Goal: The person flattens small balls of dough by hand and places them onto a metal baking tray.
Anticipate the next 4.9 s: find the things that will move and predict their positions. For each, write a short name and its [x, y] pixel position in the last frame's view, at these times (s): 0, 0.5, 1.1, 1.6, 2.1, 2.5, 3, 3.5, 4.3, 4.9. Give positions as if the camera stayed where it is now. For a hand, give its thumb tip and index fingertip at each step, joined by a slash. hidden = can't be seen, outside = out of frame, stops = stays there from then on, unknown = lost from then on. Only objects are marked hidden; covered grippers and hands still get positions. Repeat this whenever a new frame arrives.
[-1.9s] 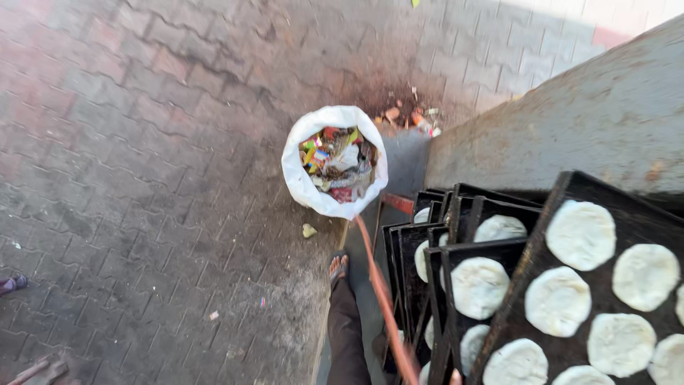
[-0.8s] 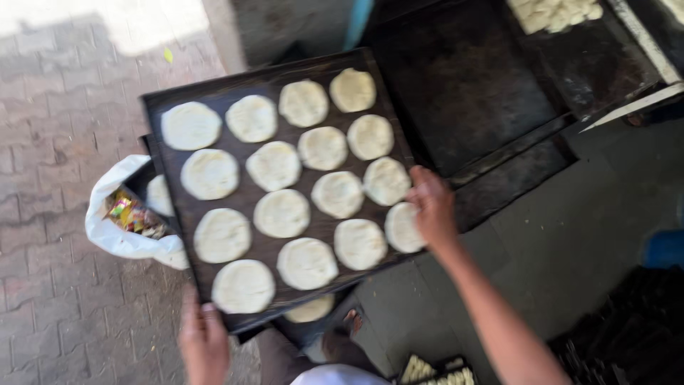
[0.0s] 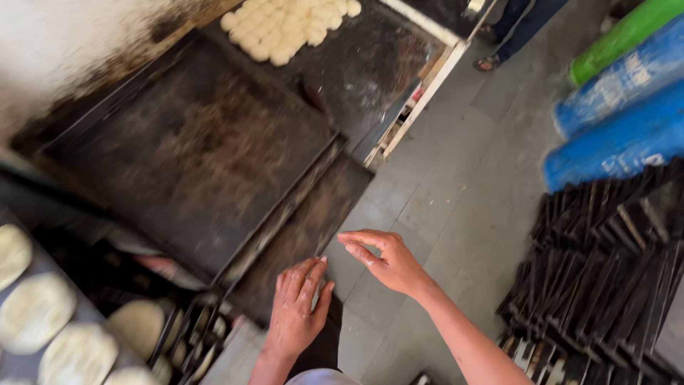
dark wooden rolling pin: [315, 99] [315, 99] [284, 91] [292, 87] [300, 70] [298, 71] [332, 47] [329, 55] [293, 90] [301, 89]
small dough piece: hidden outside outside outside [326, 16] [333, 18] [323, 44] [323, 44] [265, 111] [258, 116]
left hand: [331, 284]/[324, 258] [358, 112]/[328, 91] [309, 108]/[282, 94] [310, 107]/[286, 89] [311, 99]/[291, 75] [318, 94]/[295, 76] [335, 57]/[313, 62] [338, 62]/[318, 54] [319, 111]/[308, 120] [315, 92]/[297, 105]
right hand: [350, 246]/[342, 238] [370, 107]/[363, 107] outside [340, 29]/[325, 23] [332, 34]/[316, 28] [355, 65]/[330, 34] [317, 16]/[310, 17] [328, 23]/[317, 18] [282, 75]/[281, 84] outside

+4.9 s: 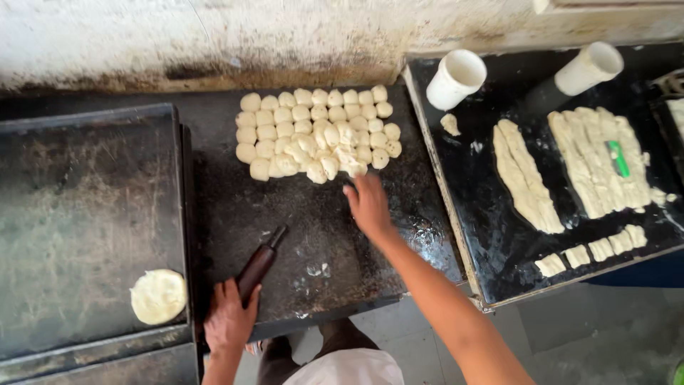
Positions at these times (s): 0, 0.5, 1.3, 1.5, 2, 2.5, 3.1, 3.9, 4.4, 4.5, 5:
dark wooden rolling pin: [254, 271] [254, 264] [260, 265] [277, 256] [308, 273] [239, 271] [264, 264] [247, 267] [244, 261] [244, 265] [243, 268]
small dough piece: [357, 171] [343, 241] [320, 261] [313, 257] [313, 257] [274, 283] [80, 311] [89, 301] stops
small dough piece: [330, 168] [330, 168] [330, 168] [330, 168] [330, 168] [330, 168] [330, 168] [333, 204] [313, 244] [309, 252] [312, 251]
left hand: [259, 288]/[233, 285] [263, 278]/[236, 281] [273, 280]/[241, 276] [287, 267]/[262, 262] [319, 283]/[291, 258] [248, 284]/[223, 281] [262, 294]/[253, 278] [253, 281]/[226, 284] [253, 279]/[225, 282] [253, 278]/[224, 279] [251, 281]/[223, 286]
right hand: [344, 186]/[353, 171] [348, 232]/[351, 220] [301, 310]/[300, 259] [305, 244]/[299, 236] [331, 240]/[323, 233] [258, 279]/[259, 281] [57, 355]/[38, 350] [345, 207]/[334, 187] [314, 249]/[298, 238] [322, 260]/[301, 236] [320, 250]/[311, 219]

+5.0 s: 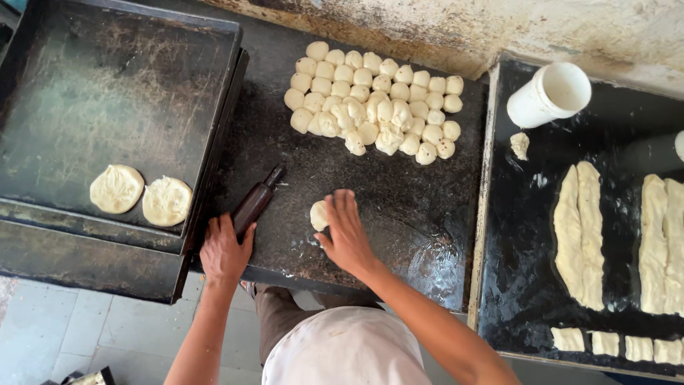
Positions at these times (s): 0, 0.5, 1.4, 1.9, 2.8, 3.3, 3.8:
dark wooden rolling pin: [251, 207] [257, 200] [301, 240] [248, 204] [267, 206] [251, 207] [247, 208]
small dough piece: [322, 215] [302, 207] [313, 213] [291, 232] [53, 181] stops
small dough piece: [355, 144] [355, 144] [355, 144] [355, 144] [355, 144] [334, 188] hidden
left hand: [254, 222]/[228, 217] [256, 225]/[231, 209] [299, 252]/[286, 223] [252, 221]/[229, 215] [260, 238]/[252, 219] [250, 225]/[226, 210] [250, 224]/[223, 221]
right hand: [329, 217]/[330, 184] [295, 244]/[305, 198] [338, 208]/[339, 196] [271, 237]/[270, 230] [107, 193]/[103, 179] [338, 192]/[326, 175] [329, 218]/[308, 203]

